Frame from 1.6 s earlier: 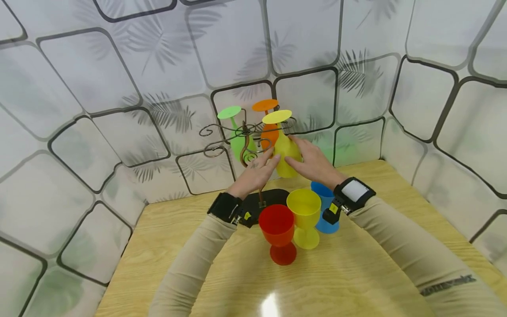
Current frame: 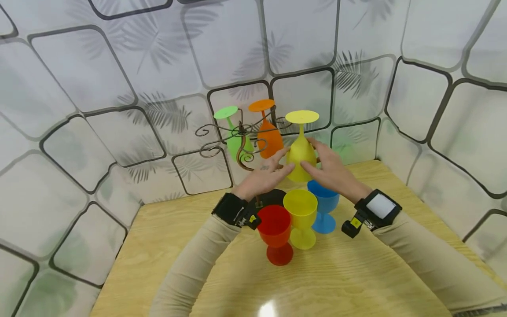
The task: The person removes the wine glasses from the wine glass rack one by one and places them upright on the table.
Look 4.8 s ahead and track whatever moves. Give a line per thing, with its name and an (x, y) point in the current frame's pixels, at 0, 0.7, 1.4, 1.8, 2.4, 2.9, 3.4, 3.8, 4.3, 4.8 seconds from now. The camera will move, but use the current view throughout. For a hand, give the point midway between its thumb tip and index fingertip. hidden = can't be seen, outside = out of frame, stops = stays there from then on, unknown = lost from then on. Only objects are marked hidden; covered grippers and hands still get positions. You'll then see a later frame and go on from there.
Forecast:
yellow plastic wine glass: (301, 153) (304, 163) (301, 166) (308, 176) (327, 172) (340, 172) (346, 187) (353, 197) (348, 207) (346, 215)
left hand: (292, 156) (301, 173) (295, 172) (302, 175) (307, 172) (310, 172) (321, 182) (330, 189) (332, 198) (331, 205)
right hand: (304, 150) (310, 161) (314, 181) (314, 184) (326, 183) (342, 178) (348, 185) (352, 195) (352, 206) (349, 212)

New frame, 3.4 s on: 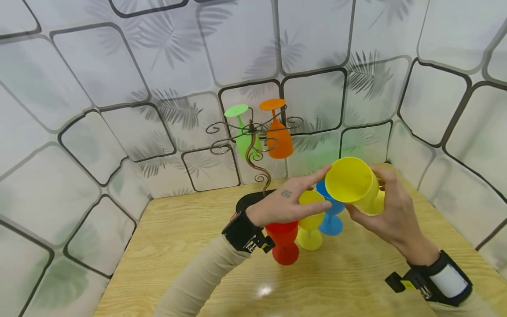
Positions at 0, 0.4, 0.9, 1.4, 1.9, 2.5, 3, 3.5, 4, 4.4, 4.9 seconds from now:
yellow plastic wine glass: (358, 188) (364, 199) (357, 210) (355, 217) (352, 223) (353, 224) (354, 223) (356, 223) (354, 224) stops
left hand: (331, 183) (341, 190) (342, 199) (341, 207) (338, 213) (338, 217) unknown
right hand: (359, 186) (363, 197) (362, 208) (359, 214) (357, 218) (357, 220) (358, 220) (360, 219) (366, 213) (363, 214) (374, 201)

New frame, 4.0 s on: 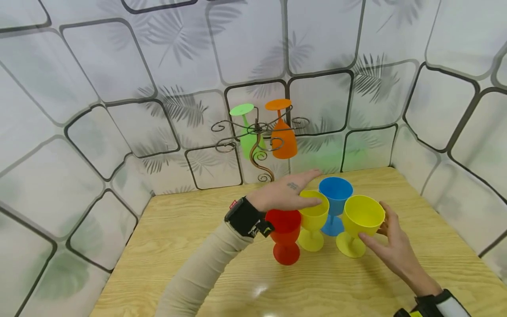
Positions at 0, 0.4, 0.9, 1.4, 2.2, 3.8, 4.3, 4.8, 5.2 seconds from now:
left hand: (321, 186) (311, 178) (302, 162) (295, 153) (285, 140) unknown
right hand: (370, 216) (367, 217) (378, 204) (364, 154) (310, 138) (294, 133) (293, 136) (287, 136) (287, 135)

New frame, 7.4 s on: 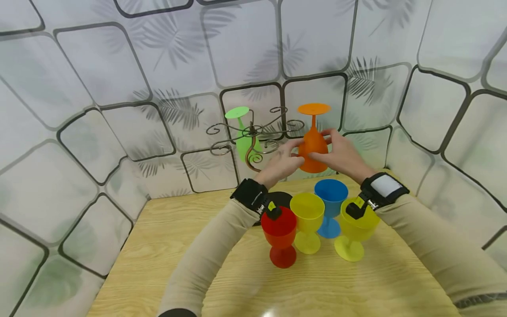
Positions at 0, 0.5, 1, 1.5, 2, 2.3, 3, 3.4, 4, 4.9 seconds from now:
orange plastic wine glass: (314, 145) (320, 152) (324, 163) (324, 183) (319, 195) (317, 198) (316, 204) (321, 206) (332, 198) (333, 201)
left hand: (304, 149) (309, 154) (315, 167) (316, 188) (312, 198) (310, 199) (308, 198) (311, 197) (302, 185) (302, 184)
right hand: (315, 145) (322, 150) (328, 162) (328, 183) (328, 199) (332, 213) (322, 220) (321, 217) (331, 208) (338, 198)

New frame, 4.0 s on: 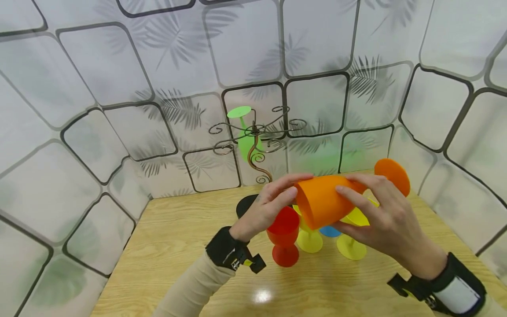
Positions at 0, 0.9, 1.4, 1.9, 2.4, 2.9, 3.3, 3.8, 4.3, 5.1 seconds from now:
orange plastic wine glass: (336, 197) (337, 200) (332, 209) (332, 222) (330, 231) (326, 238) stops
left hand: (306, 184) (306, 183) (309, 190) (315, 206) (318, 221) (316, 226) (318, 229) stops
right hand: (335, 206) (342, 197) (336, 208) (336, 216) (333, 225) (328, 231) (328, 233) (329, 235) (330, 233) (327, 238)

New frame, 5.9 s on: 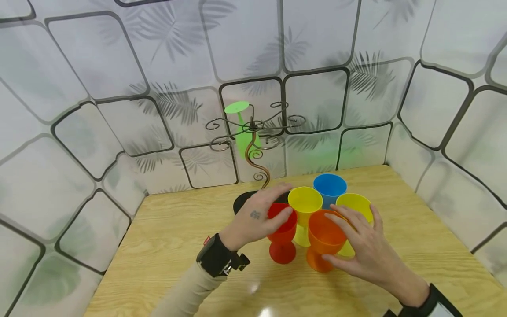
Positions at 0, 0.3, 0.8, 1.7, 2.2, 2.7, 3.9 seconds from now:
left hand: (292, 198) (259, 177) (238, 158) (240, 141) (243, 138) (244, 136) (247, 139)
right hand: (324, 233) (323, 227) (315, 222) (310, 228) (313, 233) stops

